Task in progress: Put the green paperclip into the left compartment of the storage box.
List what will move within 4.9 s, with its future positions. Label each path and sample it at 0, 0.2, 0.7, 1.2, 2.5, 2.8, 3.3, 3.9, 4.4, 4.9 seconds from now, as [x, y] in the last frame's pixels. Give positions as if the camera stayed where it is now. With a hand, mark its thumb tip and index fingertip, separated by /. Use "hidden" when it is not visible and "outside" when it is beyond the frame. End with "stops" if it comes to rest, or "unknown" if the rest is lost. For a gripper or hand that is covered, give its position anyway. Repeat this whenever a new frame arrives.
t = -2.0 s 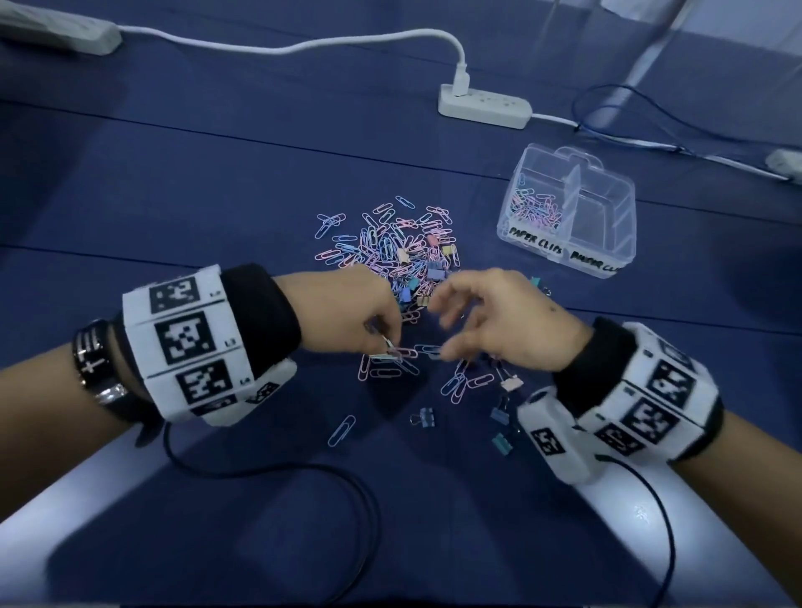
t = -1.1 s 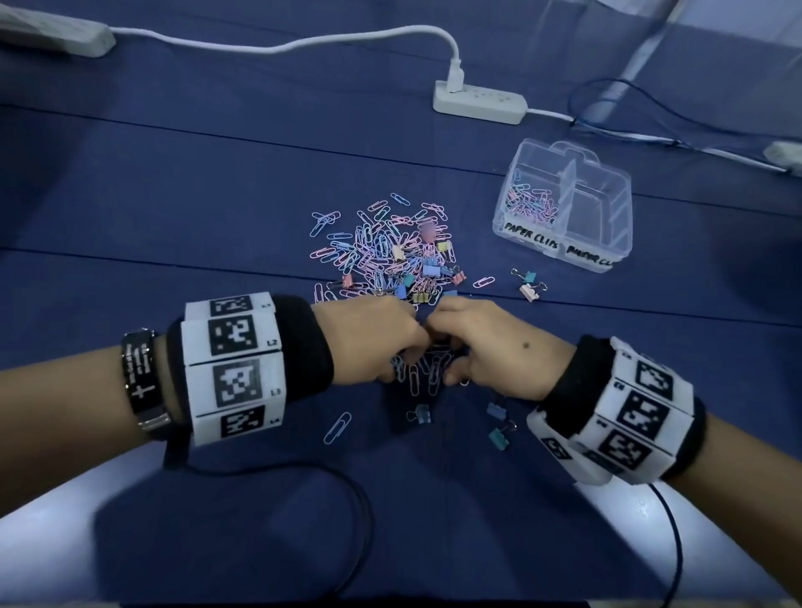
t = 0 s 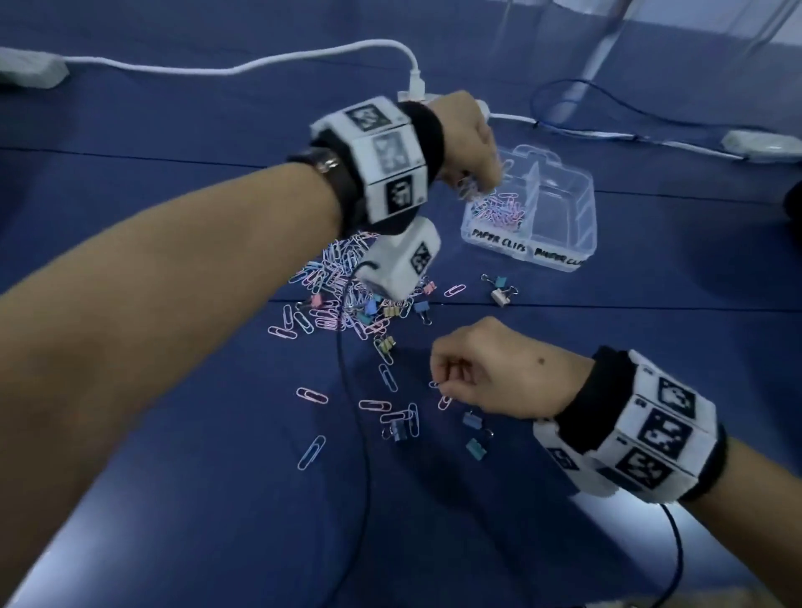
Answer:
few pastel paperclips: [436, 385] [499, 324] hidden hidden hidden hidden hidden hidden hidden hidden
small bunch of blue and pink paperclips: hidden hidden hidden hidden [405, 421] [387, 378] [380, 381] [375, 370] [362, 346] [349, 320]
few pink paperclips: hidden hidden hidden hidden hidden [422, 423] [416, 435] [451, 293] [456, 308] [475, 283]
left hand: [489, 186]/[498, 177] [516, 182]/[513, 179] [489, 189]/[500, 188] [324, 477]/[353, 394] [394, 405]/[414, 406] [376, 374]/[400, 373] [382, 371]/[392, 384] [368, 365]/[369, 367] [368, 310]/[383, 311] [391, 292]/[373, 314]
right hand: [440, 382]/[438, 385] [497, 334]/[503, 333] [532, 189]/[537, 181] [503, 181]/[495, 183] [445, 412]/[429, 404] [451, 400]/[423, 416] [420, 424]/[423, 426] [454, 296]/[452, 293] [464, 303]/[454, 306] [473, 287]/[454, 293]

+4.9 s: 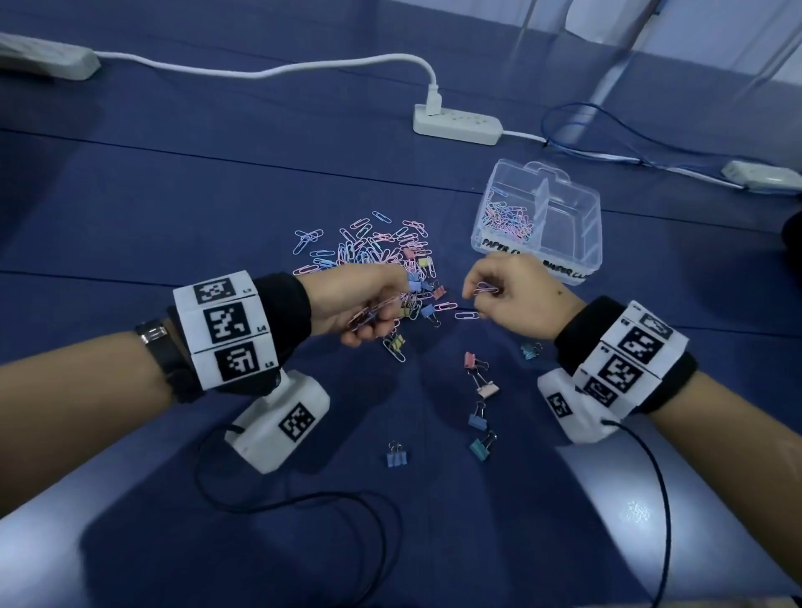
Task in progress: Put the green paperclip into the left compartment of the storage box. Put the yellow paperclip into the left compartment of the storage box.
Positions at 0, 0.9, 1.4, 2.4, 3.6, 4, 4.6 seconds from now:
small bunch of blue and pink paperclips: [363, 317] hidden hidden hidden [374, 229] [438, 195] [509, 215]
few pink paperclips: [485, 290] [444, 307] [440, 312] [464, 230] hidden hidden [541, 199]
left hand: [405, 292]/[387, 312] [395, 339]/[392, 352] [330, 239]/[347, 261] [360, 314]/[364, 299] [399, 213]/[395, 226] [451, 144]/[468, 188] [504, 104]/[523, 157]
right hand: [483, 293]/[464, 298] [455, 300]/[458, 307] [449, 309]/[447, 309] [455, 224]/[441, 233] [419, 246]/[429, 264] [518, 232]/[527, 252] [543, 187]/[538, 204]

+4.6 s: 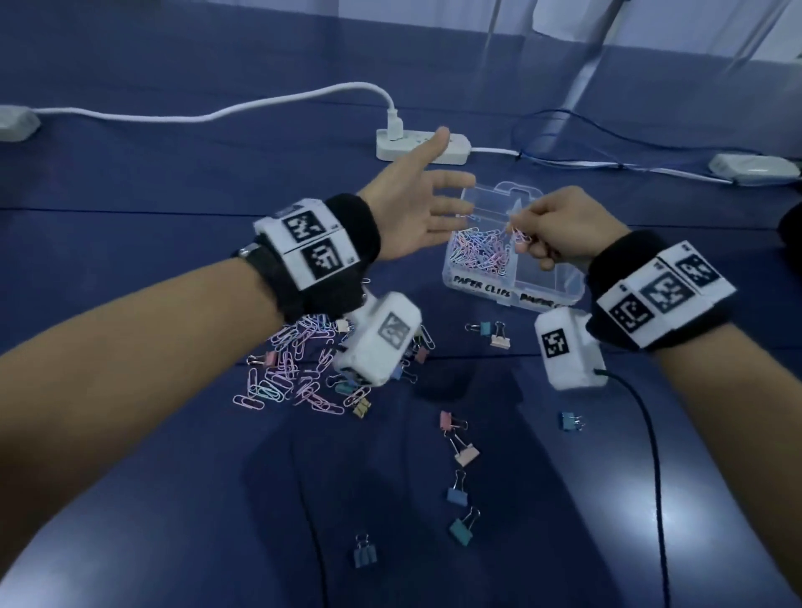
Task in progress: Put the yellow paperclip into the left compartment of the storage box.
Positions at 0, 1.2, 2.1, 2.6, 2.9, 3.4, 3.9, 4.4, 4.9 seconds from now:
large handful of pink and blue paperclips: hidden [358, 320] [373, 320] [402, 329] [408, 358] [411, 364] [418, 347] [405, 337] [407, 323]
blue binder clip: hidden hidden hidden [428, 365] [417, 384] [408, 386] [401, 353] [342, 320] [295, 294]
pale pink binder clip: hidden hidden [413, 316] [421, 339] hidden hidden hidden hidden [414, 314]
left hand: [455, 138]/[484, 190] [331, 351]/[331, 326] [349, 337]/[346, 331] [405, 308]/[408, 298] [429, 341]/[439, 329] [416, 350]/[437, 341] [412, 382]/[419, 335] [392, 327]/[413, 307] [301, 306]/[316, 287]
right hand: [512, 216]/[508, 235] [360, 343]/[328, 295] [394, 337]/[389, 338] [399, 310]/[391, 334] [405, 330]/[371, 350] [394, 327]/[360, 337] [400, 296]/[366, 307] [394, 293]/[355, 299] [409, 283]/[365, 296]

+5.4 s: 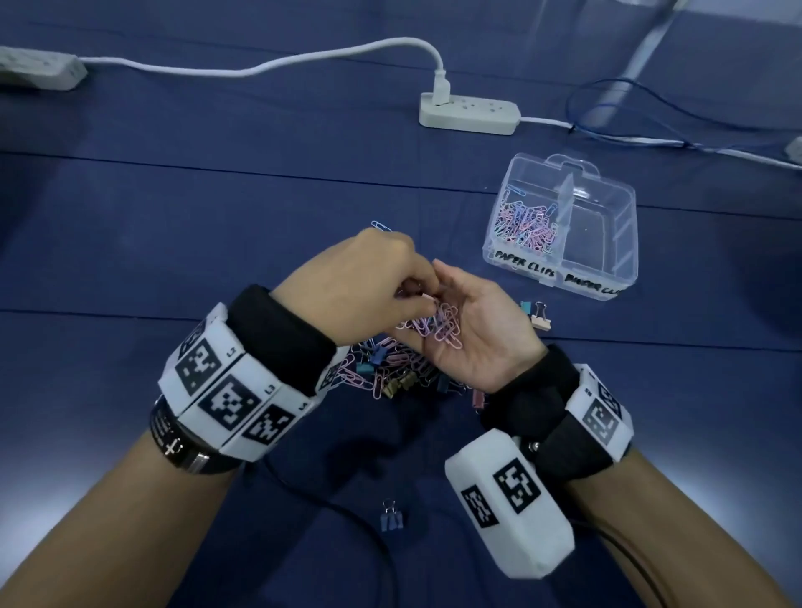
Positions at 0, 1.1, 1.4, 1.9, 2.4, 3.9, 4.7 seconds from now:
large handful of pink and blue paperclips: [439, 323] [437, 331] [425, 312] [422, 311] [428, 318] [449, 310] [525, 220]
pale pink binder clip: hidden hidden [419, 261] [350, 331] stops
left hand: [444, 302]/[447, 292] [441, 303]/[440, 301] [428, 266]/[421, 259] [390, 272]/[393, 270] [435, 284]/[428, 288] [417, 289]/[433, 279] [386, 257]/[401, 228]
right hand: [429, 262]/[403, 274] [436, 252]/[392, 276] [439, 254]/[382, 280] [435, 261]/[376, 285] [430, 263]/[390, 279] [441, 271]/[398, 275] [600, 130]/[551, 157]

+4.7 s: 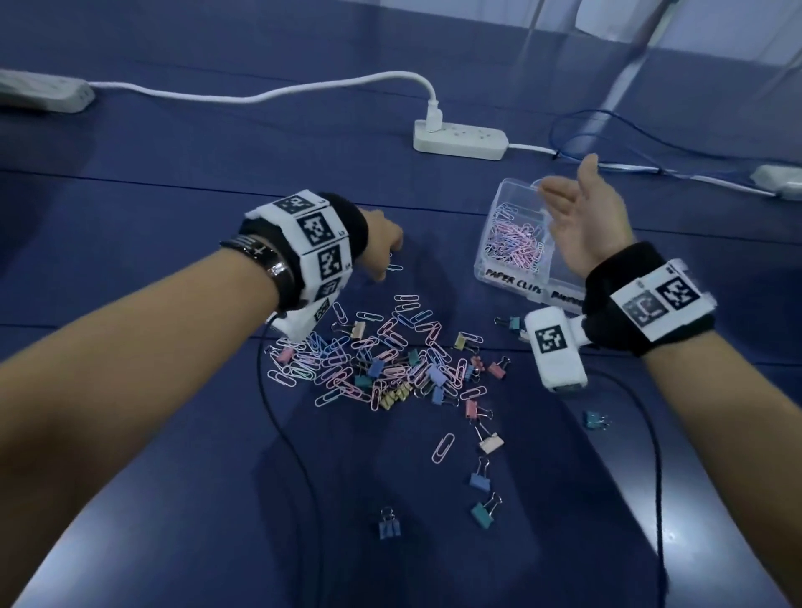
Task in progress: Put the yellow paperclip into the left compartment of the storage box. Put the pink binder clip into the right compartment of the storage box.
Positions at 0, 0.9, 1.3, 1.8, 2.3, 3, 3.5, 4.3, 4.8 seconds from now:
teal binder clip: hidden [423, 346] [419, 316] [430, 296] [479, 313] [453, 274] [448, 310] hidden hidden
bunch of pink and blue paperclips: hidden hidden [424, 325] [435, 314] [462, 353] [459, 351] [471, 344] [555, 226] [511, 241]
left hand: [383, 275]/[397, 247] [413, 343]/[430, 339] [420, 339]/[425, 329] [438, 316]/[448, 314] [486, 337]/[496, 315] [471, 286]/[477, 297] [457, 327]/[466, 322] [278, 296]/[290, 293] [271, 316]/[296, 288]
right hand: [580, 160]/[536, 183] [474, 329]/[449, 316] [478, 338]/[470, 338] [470, 289]/[459, 305] [448, 299]/[416, 292] [451, 292]/[409, 289] [457, 287]/[423, 292] [527, 183]/[537, 213] [497, 187]/[494, 202]

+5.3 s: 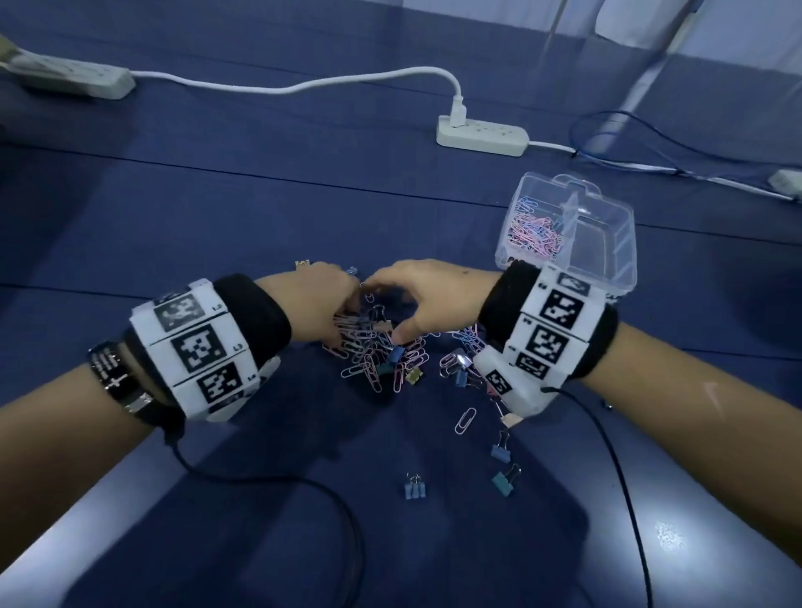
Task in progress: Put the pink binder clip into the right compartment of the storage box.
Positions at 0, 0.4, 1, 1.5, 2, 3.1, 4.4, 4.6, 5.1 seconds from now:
pale pink binder clip: [382, 326] [394, 308] [412, 281] stops
clump of pink and blue paperclips: [357, 338] [368, 337] [368, 337] [390, 346] [404, 346] [545, 223] hidden hidden hidden
pinch of pastel paperclips: hidden hidden [444, 333] [447, 332] [437, 342] [523, 339] [526, 232] hidden hidden
left hand: [340, 339]/[350, 309] [363, 329]/[384, 304] [328, 324]/[345, 286] [367, 369]/[408, 311] [386, 322]/[401, 323] [537, 233]/[538, 225] [368, 382]/[401, 325] [399, 379]/[419, 341] [417, 347]/[415, 338]
right hand: [392, 334]/[365, 291] [413, 326]/[405, 317] [411, 275]/[412, 267] [439, 360]/[408, 310] [422, 379]/[401, 327] [528, 351]/[528, 341] [533, 238]/[521, 234] [466, 308]/[462, 301] [434, 387]/[437, 381]

